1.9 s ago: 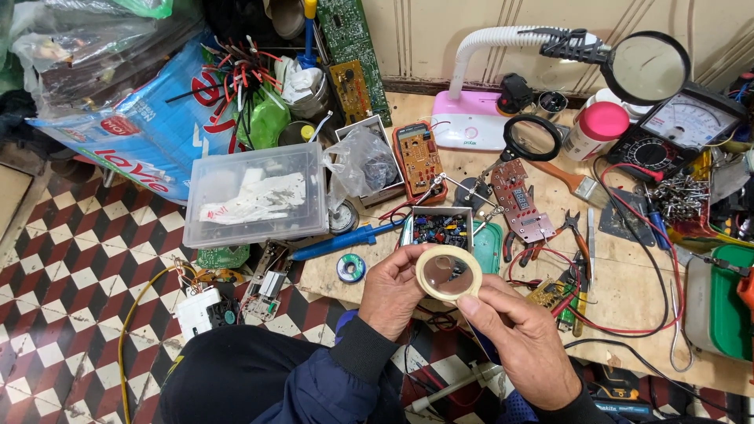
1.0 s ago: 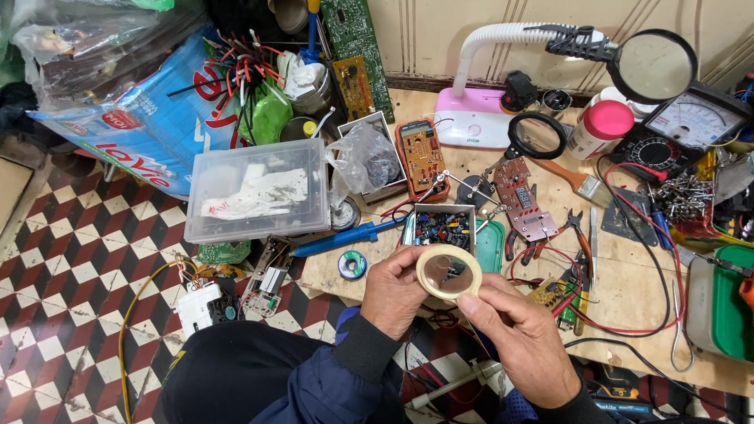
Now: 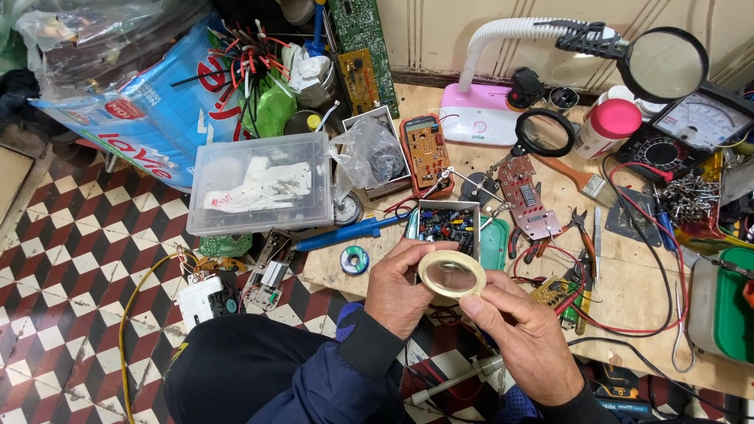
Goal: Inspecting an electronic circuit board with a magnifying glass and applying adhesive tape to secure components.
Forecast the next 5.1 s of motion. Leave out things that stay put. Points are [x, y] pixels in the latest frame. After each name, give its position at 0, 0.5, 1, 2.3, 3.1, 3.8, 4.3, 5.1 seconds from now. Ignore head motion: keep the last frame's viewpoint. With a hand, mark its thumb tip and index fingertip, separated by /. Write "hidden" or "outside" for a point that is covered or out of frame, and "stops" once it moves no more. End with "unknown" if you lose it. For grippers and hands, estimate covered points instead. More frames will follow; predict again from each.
cream handheld magnifying glass with blue handle: [451, 276] [452, 275] [453, 273] [615, 288] [573, 280] stops
small black electronic component: [450, 272] [445, 275] [449, 272] [453, 312] [220, 241] [198, 244] [234, 239] hidden
left hand: [459, 274]/[456, 249] [459, 275]/[454, 249] [455, 274]/[451, 247] [441, 317]/[454, 307] [210, 249]/[219, 227] [189, 237]/[193, 233] [220, 247]/[228, 239] [243, 252]/[254, 242]
right hand: [465, 301]/[447, 285] [465, 301]/[448, 283] [466, 299]/[448, 281] [615, 290]/[611, 294] [512, 368]/[513, 358] [408, 333]/[422, 344] [387, 347]/[410, 340] [412, 177]/[421, 180]

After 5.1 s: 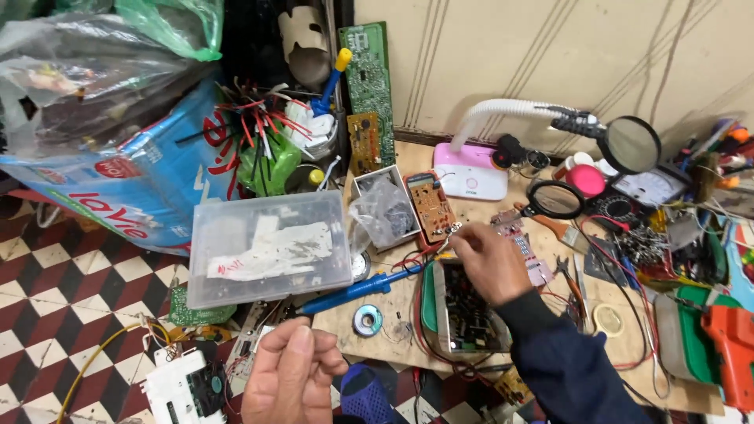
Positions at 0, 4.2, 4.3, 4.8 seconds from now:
left hand: [302, 335]/[307, 321] [369, 341]/[367, 341] [365, 342]/[365, 340] [316, 327]/[323, 327]
right hand: [452, 240]/[455, 241] [433, 214]/[441, 214] [435, 215]/[441, 213] [520, 320]/[517, 310]

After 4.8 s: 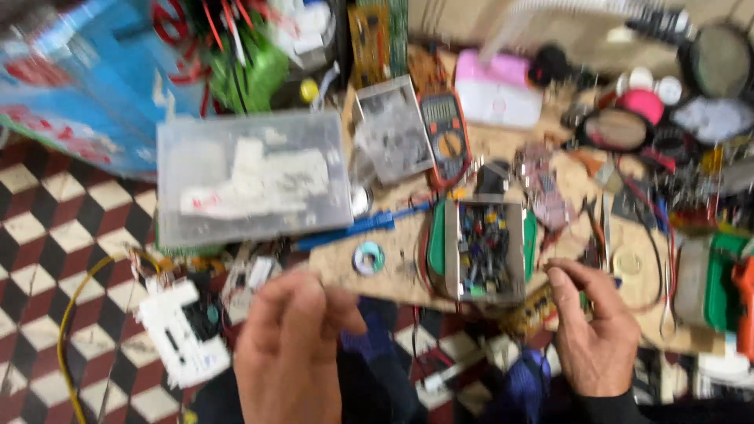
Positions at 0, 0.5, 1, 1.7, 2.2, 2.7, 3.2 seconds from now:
left hand: [310, 285]/[318, 284] [322, 324]/[324, 307] [504, 362]/[502, 364] [485, 401]/[483, 407] [479, 364]/[479, 366] [457, 343]/[458, 333] [492, 333]/[483, 326]
right hand: [552, 275]/[549, 263] [466, 368]/[463, 369] [525, 341]/[516, 339] [476, 360]/[467, 355] [516, 337]/[500, 334] [502, 335]/[493, 327] [522, 307]/[516, 307]

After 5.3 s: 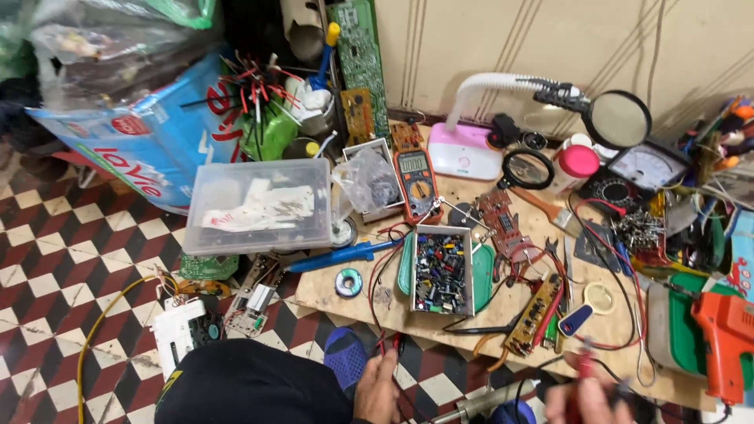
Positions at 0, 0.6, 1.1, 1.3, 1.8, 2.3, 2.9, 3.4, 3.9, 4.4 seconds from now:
small black electronic component: hidden hidden [423, 303] [425, 300] [429, 292] [433, 292] [436, 308] [436, 311] [434, 315] [435, 318]
red multimeter probe: [586, 367] [540, 346] [484, 335] [476, 331] [469, 343] [464, 342] [451, 345] stops
black multimeter probe: [621, 392] [570, 359] [508, 336] [498, 327] [492, 341] [486, 343] [473, 348] stops
left hand: [388, 352]/[396, 359] [351, 384]/[352, 371] [416, 311]/[419, 301] [411, 303]/[411, 289] [419, 307]/[427, 293] [427, 315]/[431, 296] [429, 317]/[433, 305] [427, 318]/[434, 305] [429, 321]/[430, 305] [434, 324]/[432, 312]
right hand: [580, 372]/[555, 352] [539, 350]/[524, 332] [484, 329]/[470, 320] [477, 325]/[464, 326] [471, 334]/[456, 326] [466, 339]/[455, 335] [456, 344]/[445, 342] [453, 345]/[441, 344] [450, 346]/[439, 346] [449, 349]/[437, 366]

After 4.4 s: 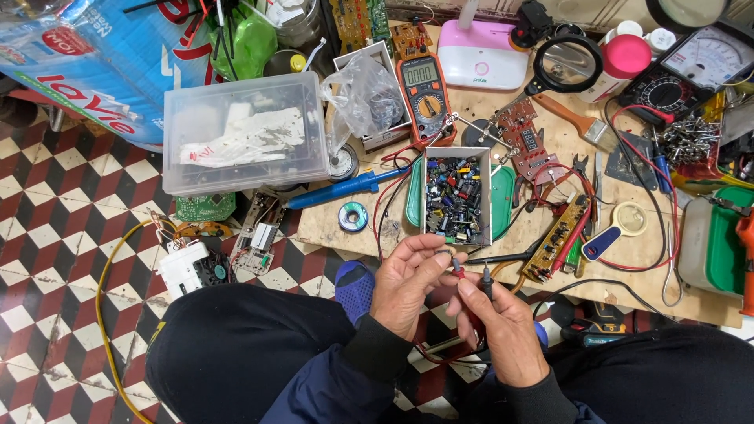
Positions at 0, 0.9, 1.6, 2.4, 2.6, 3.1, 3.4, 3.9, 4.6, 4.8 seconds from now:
small black electronic component: [448, 251] [447, 254] [459, 265] stops
red multimeter probe: [462, 280] [469, 282] [474, 287] stops
black multimeter probe: [487, 284] [520, 284] [476, 274] stops
left hand: [446, 257]/[444, 245] [447, 259]/[442, 247] [460, 270]/[455, 261] [465, 277]/[455, 269] stops
right hand: [464, 283]/[450, 300] [503, 278]/[492, 263] [487, 284]/[471, 266] stops

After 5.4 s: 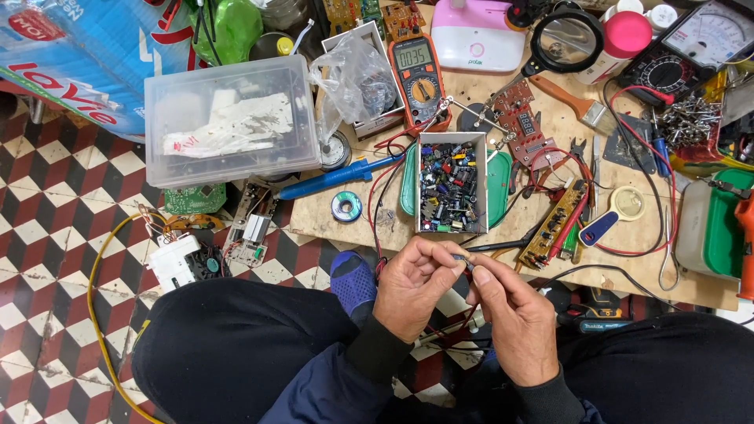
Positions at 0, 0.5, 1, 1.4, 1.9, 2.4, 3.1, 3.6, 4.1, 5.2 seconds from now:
right hand: [481, 277]/[469, 257] [476, 271]/[469, 258] [472, 264]/[466, 252] stops

